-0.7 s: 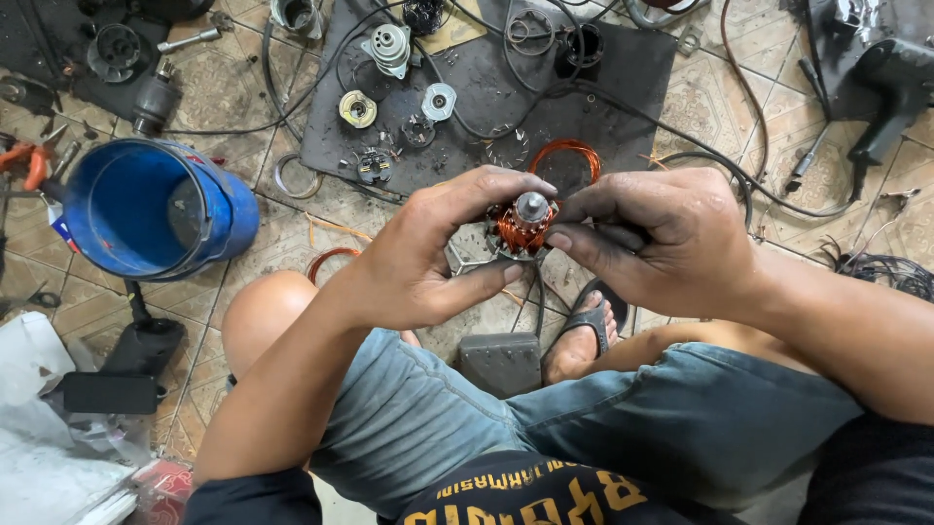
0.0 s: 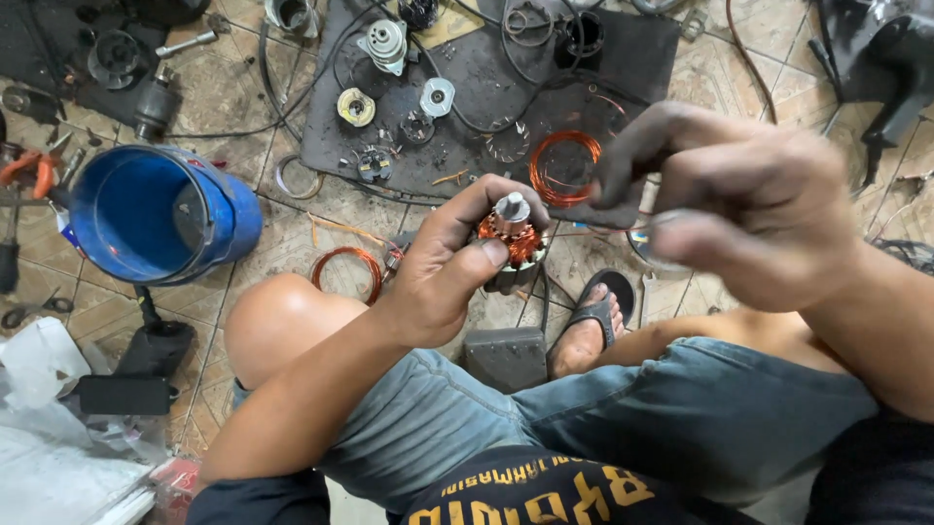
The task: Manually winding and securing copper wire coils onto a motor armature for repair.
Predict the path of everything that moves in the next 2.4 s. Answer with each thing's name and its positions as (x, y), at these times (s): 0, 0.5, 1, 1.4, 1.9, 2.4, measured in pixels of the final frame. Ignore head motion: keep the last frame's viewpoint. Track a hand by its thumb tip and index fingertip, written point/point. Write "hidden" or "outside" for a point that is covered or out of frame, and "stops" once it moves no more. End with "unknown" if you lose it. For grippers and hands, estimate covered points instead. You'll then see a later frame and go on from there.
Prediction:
motor armature with copper windings: (511, 236) (554, 270) (490, 250) (447, 245) (458, 270) (433, 248)
thin copper wire strand: (569, 209) (600, 220) (546, 239) (513, 235) (500, 272) (473, 242)
left hand: (496, 258)/(537, 213) (532, 279)/(577, 241) (475, 269)/(513, 232) (468, 275)/(480, 243) (479, 299)/(484, 244) (449, 268)/(443, 219)
right hand: (646, 237)/(685, 250) (748, 181)/(758, 244) (613, 235)/(705, 231) (561, 215)/(636, 231) (529, 272)/(542, 239) (492, 253)/(509, 253)

